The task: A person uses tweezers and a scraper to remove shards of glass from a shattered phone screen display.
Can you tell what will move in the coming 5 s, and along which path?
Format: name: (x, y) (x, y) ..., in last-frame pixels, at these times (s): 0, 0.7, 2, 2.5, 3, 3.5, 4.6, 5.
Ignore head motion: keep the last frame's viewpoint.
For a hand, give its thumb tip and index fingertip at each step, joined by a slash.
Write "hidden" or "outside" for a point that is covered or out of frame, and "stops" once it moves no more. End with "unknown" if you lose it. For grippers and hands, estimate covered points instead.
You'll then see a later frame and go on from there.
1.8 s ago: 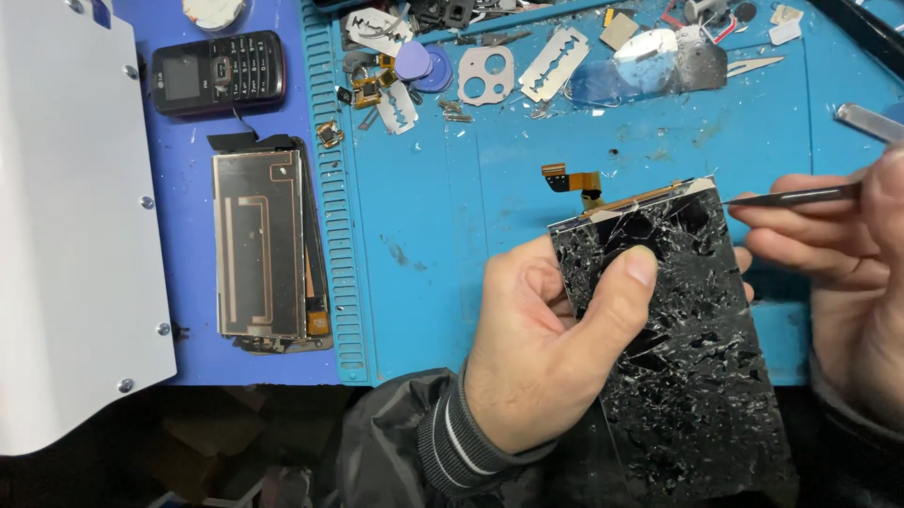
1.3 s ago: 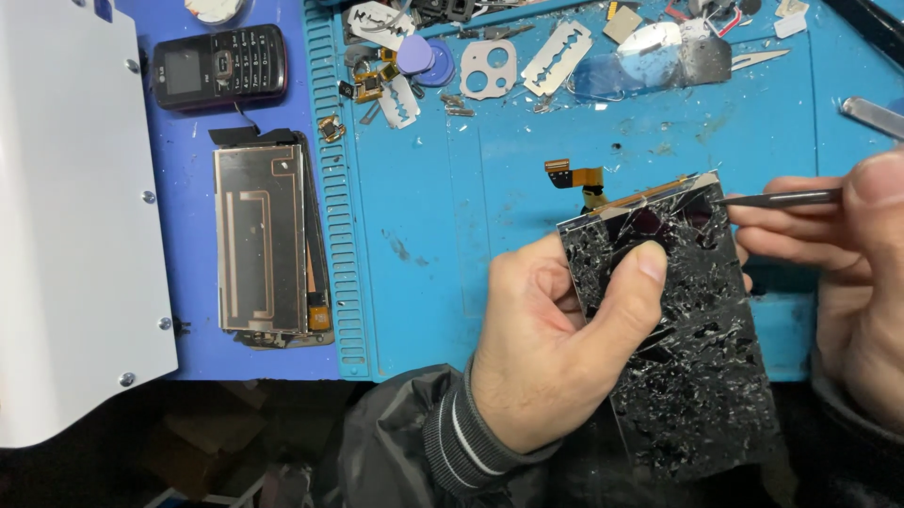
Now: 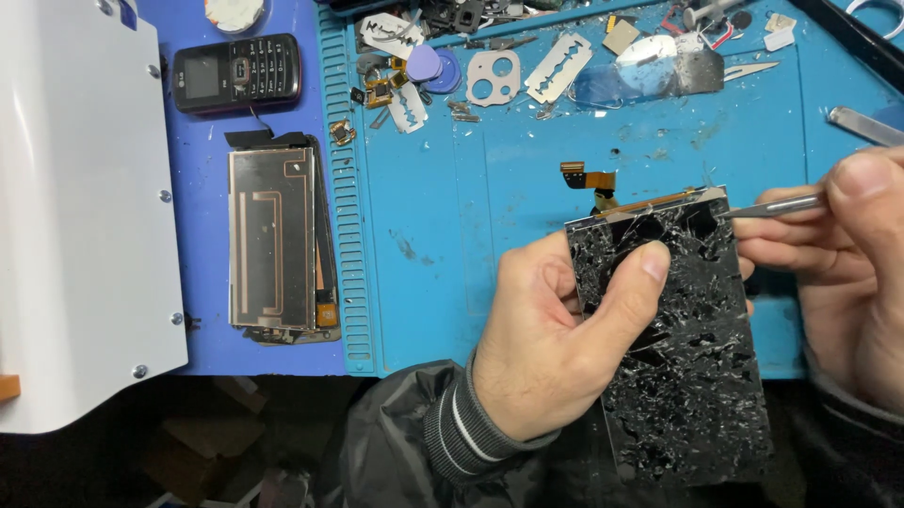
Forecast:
left hand: (657, 267)/(662, 288) (650, 259)/(684, 240) (649, 259)/(682, 238) (650, 255)/(683, 239) (643, 252)/(676, 239) (657, 265)/(665, 258) (665, 301)/(682, 262) (668, 306)/(681, 276)
right hand: (864, 171)/(831, 168) (886, 174)/(781, 193) (880, 186)/(792, 188) (880, 176)/(811, 178) (900, 174)/(839, 162) (876, 188)/(850, 178) (865, 188)/(794, 192) (866, 198)/(800, 198)

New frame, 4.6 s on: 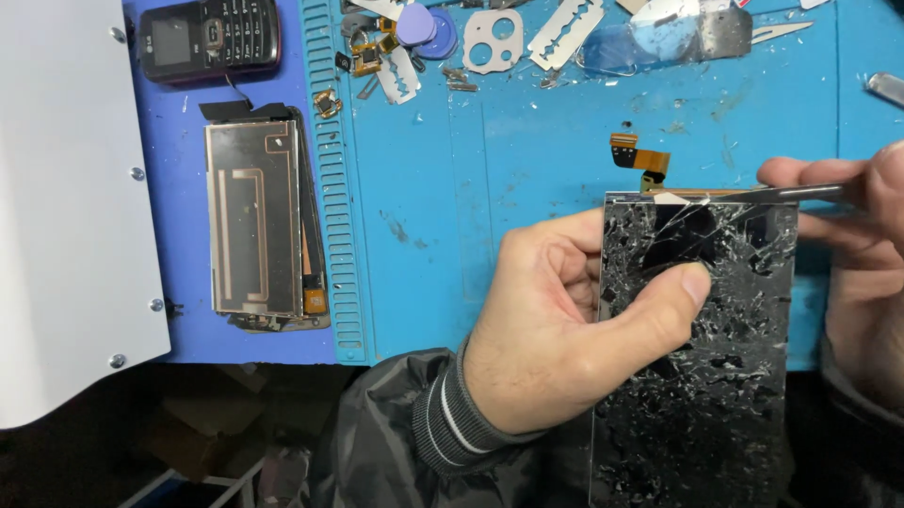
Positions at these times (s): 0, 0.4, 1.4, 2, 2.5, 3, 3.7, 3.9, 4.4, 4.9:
shattered phone screen: (694, 350) (693, 351) (692, 352) (695, 371) (689, 361) (691, 361) (691, 367) (694, 368) (694, 371) (698, 356)
metal scalpel: (812, 192) (820, 198) (839, 129) (839, 152) (839, 167) (811, 154) (814, 158) (816, 166) (812, 163) (817, 173)
left hand: (688, 295)/(708, 252) (691, 301)/(707, 267) (687, 298)/(703, 260) (700, 310)/(711, 281) (697, 307)/(707, 280) (695, 306)/(703, 274) (695, 309)/(700, 306) (696, 309)/(702, 309) (697, 317)/(701, 312) (708, 320)/(710, 314)
right hand: (903, 168)/(821, 172) (903, 179)/(827, 179) outside/(875, 124) unknown

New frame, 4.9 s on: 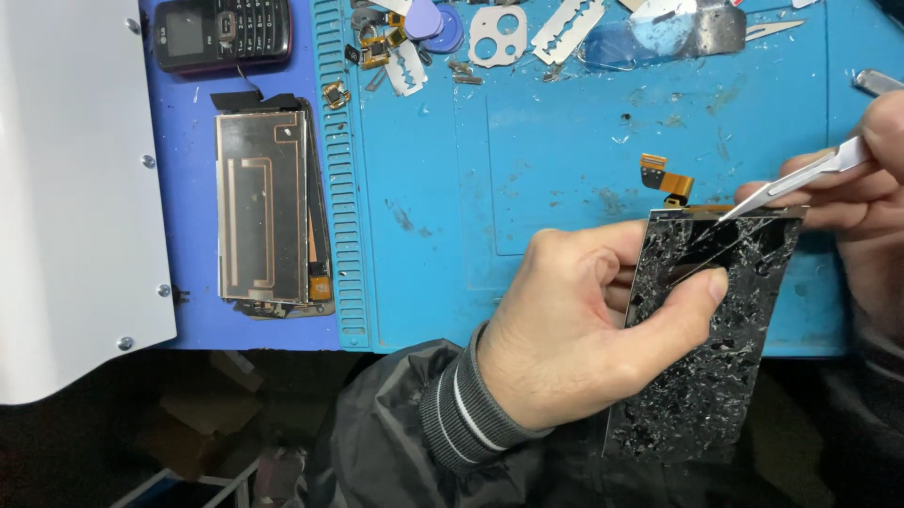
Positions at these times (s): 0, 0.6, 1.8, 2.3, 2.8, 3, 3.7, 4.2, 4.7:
shattered phone screen: (699, 334) (702, 335) (693, 354) (693, 354) (693, 355) (694, 356) (694, 366) stops
left hand: (709, 300)/(711, 295) (717, 303)/(717, 296) (703, 300)/(711, 287) (703, 299)/(713, 284) (701, 299)/(711, 291) (702, 301)/(712, 287) (705, 310)/(713, 297) (703, 311)/(715, 294) (711, 315)/(702, 314)
right hand: (853, 154)/(790, 173) (892, 146)/(791, 169) outside/(795, 151) (855, 168)/(805, 147) (883, 171)/(815, 147) (898, 177)/(811, 150) (892, 159)/(812, 156) (869, 149)/(816, 148) (901, 121)/(809, 163)

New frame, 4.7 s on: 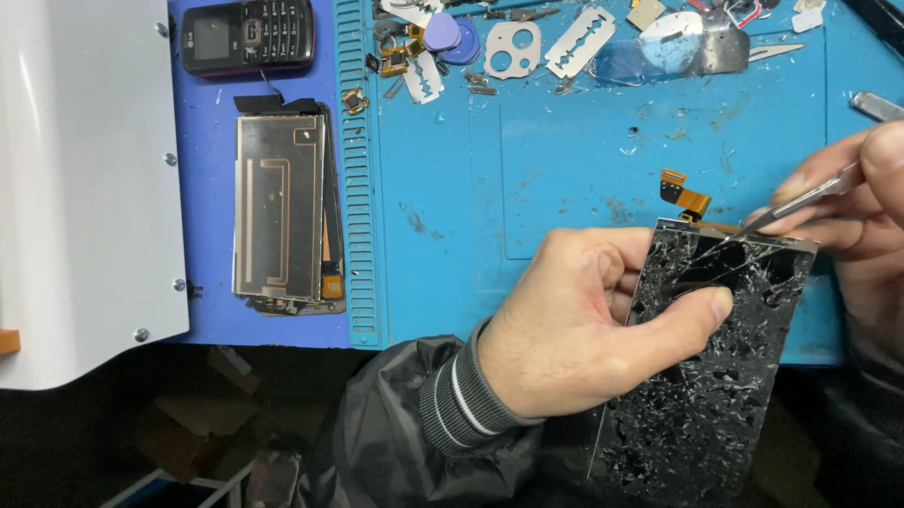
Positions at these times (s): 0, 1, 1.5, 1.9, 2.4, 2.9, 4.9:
shattered phone screen: (703, 364) (701, 358) (700, 356) (701, 356) (707, 336) (695, 336) (673, 299)
metal scalpel: (816, 193) (816, 189) (814, 192) (864, 171) (893, 159) outside hidden
left hand: (715, 316)/(707, 316) (711, 302)/(712, 297) (709, 300)/(715, 293) (706, 296)/(718, 282) (701, 261)/(721, 251) (688, 281)/(701, 277) (667, 260)/(673, 252)
right hand: (896, 140)/(809, 178) outside/(814, 167) outside/(817, 169) outside/(853, 153) outside/(892, 143) outside unknown

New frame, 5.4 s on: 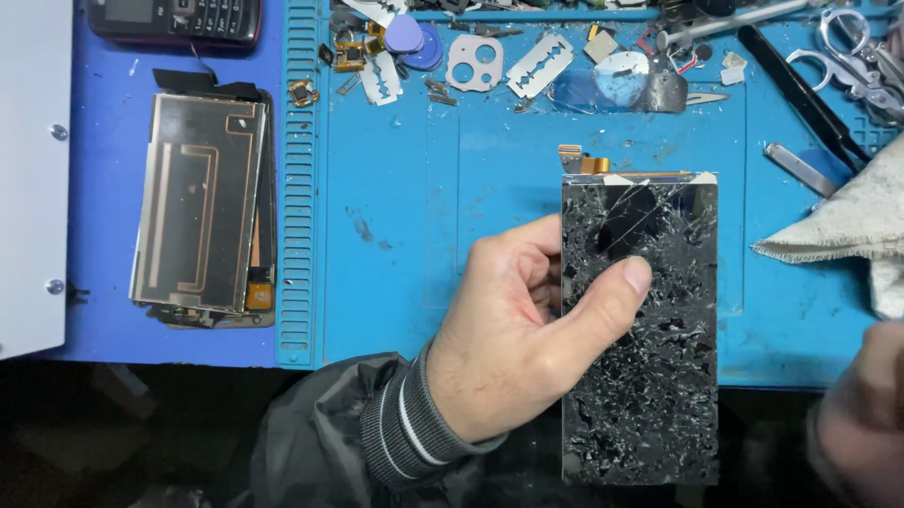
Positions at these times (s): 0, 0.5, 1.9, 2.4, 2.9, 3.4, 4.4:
shattered phone screen: (640, 329) (640, 339) (628, 340) (626, 338) (637, 352) (634, 359) (634, 384)
metal scalpel: hidden (840, 216) (776, 253) (775, 257) (773, 255) (775, 258) (770, 261)
left hand: (637, 289)/(645, 277) (639, 296)/(655, 265) (624, 292)/(637, 271) (629, 306)/(637, 303) (606, 271)/(594, 333) (596, 264)/(582, 334) (614, 279)/(600, 346)
right hand: (882, 373)/(901, 378) outside/(870, 297) (879, 306)/(841, 241) (876, 280)/(842, 237) (867, 266)/(837, 225) (871, 286)/(843, 225) (860, 251)/(824, 223)

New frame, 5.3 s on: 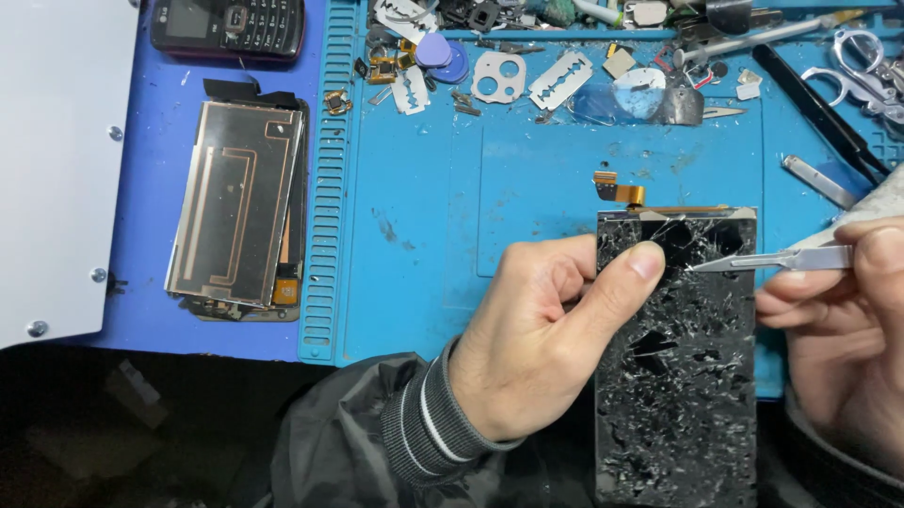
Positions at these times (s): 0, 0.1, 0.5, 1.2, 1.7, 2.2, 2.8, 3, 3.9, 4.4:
shattered phone screen: (677, 361) (692, 359) (707, 347) (702, 363) (688, 382) (681, 393) (676, 413) (676, 416) (677, 424) (699, 377)
metal scalpel: (794, 260) (802, 252) (805, 251) (800, 256) (797, 260) (801, 268) (809, 275) (811, 274) (812, 279) (845, 260)
left hand: (647, 264)/(616, 334) (654, 267)/(630, 336) (664, 273)/(656, 324) (663, 283)/(651, 332) (667, 299)/(626, 350) (673, 314)/(626, 364) (682, 333)/(634, 376) (687, 335)/(640, 378) (690, 337)/(649, 383) (665, 277)/(662, 330)
right hand: (894, 248)/(850, 219) (896, 241)/(857, 217) outside/(871, 217) outside/(868, 230) (898, 241)/(867, 225) (895, 242)/(866, 218) (877, 242)/(857, 223) (875, 241)/(861, 222) (882, 237)/(866, 221) outside

